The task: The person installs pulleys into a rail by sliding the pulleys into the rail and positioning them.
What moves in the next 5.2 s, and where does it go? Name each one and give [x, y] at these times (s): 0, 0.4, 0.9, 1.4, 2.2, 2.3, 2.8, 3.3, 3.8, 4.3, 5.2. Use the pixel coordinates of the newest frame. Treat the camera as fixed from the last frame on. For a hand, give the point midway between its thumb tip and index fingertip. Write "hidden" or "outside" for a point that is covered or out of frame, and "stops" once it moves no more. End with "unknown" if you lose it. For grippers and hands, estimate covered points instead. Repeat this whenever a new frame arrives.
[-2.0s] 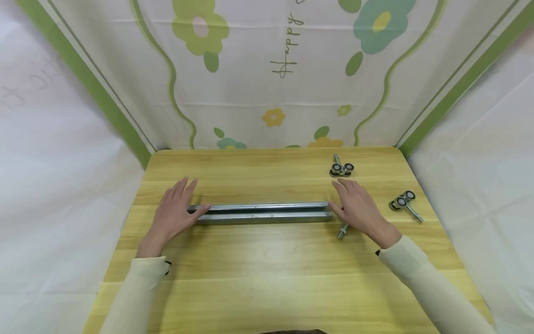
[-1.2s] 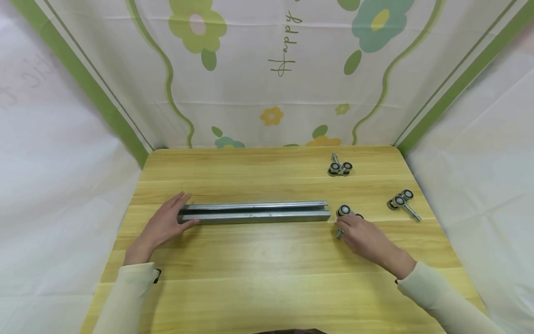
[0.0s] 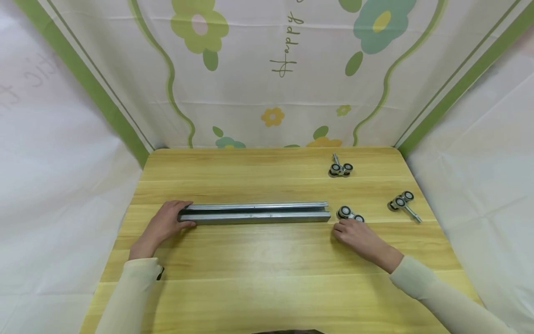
metal wheeled pulley with bolt: [350, 216] [350, 215] [351, 212] [354, 210] [354, 210] [354, 210] [350, 210] [343, 210] [339, 211] [334, 211] [322, 209]
right hand: [340, 235] [342, 233] [350, 227] [361, 210] [360, 206] [360, 206] [355, 206] [348, 206] [341, 206] [334, 207] [321, 207]

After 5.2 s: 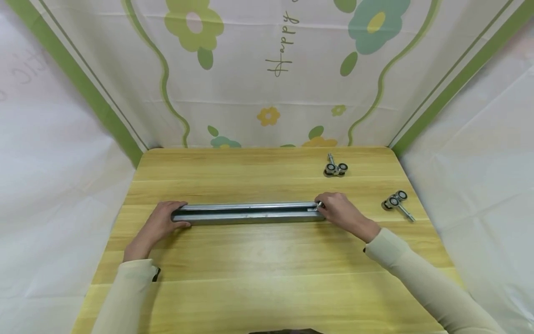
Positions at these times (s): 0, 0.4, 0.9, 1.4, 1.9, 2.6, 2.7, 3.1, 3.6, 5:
metal wheeled pulley with bolt: [317, 209] [306, 209] [296, 208] [288, 209] [281, 208] [282, 208] [282, 208] [282, 208] [282, 208] [278, 207]
left hand: [186, 215] [186, 215] [186, 215] [186, 215] [187, 215] [226, 194] [234, 193] [257, 191] [280, 197] [282, 211]
right hand: [317, 207] [306, 207] [296, 207] [287, 208] [279, 206] [297, 209] stops

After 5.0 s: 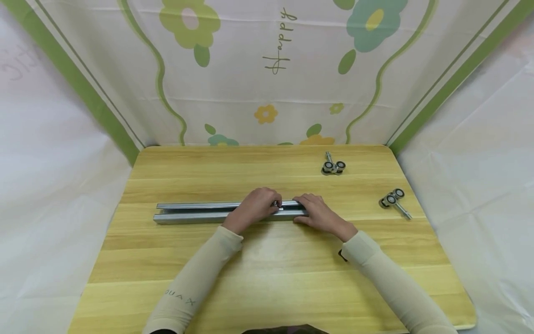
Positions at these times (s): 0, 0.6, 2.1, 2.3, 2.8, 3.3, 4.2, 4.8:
metal wheeled pulley with bolt: [275, 206] [261, 207] [221, 208] [216, 208] [198, 208] [187, 209] [171, 209] [170, 210]
left hand: [279, 209] [264, 210] [222, 211] [216, 211] [198, 211] [187, 211] [172, 212] [178, 209]

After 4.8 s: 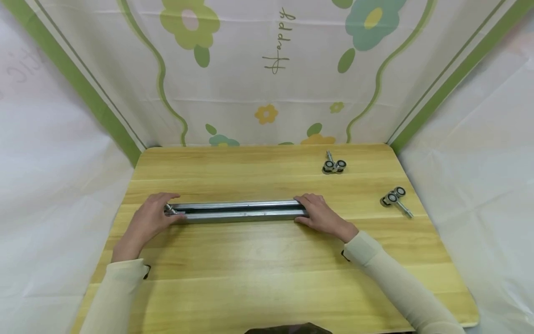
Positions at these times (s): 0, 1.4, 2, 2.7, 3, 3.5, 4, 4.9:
right hand: [295, 210] [388, 193] [409, 201] [401, 207] [401, 207] [400, 206] [399, 197] [395, 195]

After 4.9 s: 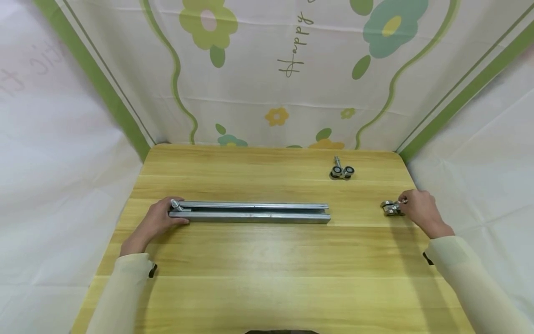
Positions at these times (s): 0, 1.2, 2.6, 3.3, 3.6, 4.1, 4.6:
metal wheeled pulley with bolt: [394, 207] [376, 213] [353, 215] [342, 214] [339, 214] [337, 214] [334, 213]
right hand: [403, 204] [384, 210] [359, 212] [345, 210] [342, 210] [339, 210] [334, 210]

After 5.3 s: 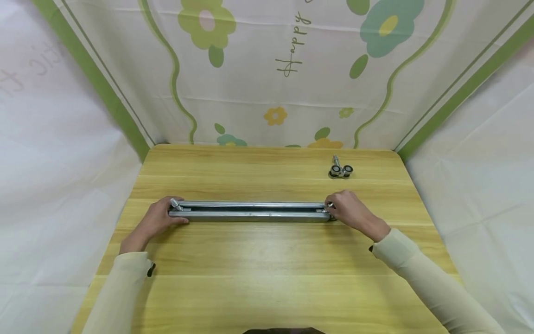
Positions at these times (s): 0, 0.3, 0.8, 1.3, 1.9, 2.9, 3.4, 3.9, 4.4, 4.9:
metal wheeled pulley with bolt: [327, 210] [324, 209] [319, 209] [314, 209] [307, 208] [284, 208] [272, 209] [265, 207] [256, 207] [252, 207]
right hand: [327, 209] [324, 208] [319, 208] [313, 208] [306, 208] [283, 208] [271, 208] [264, 208] [256, 207] [251, 207]

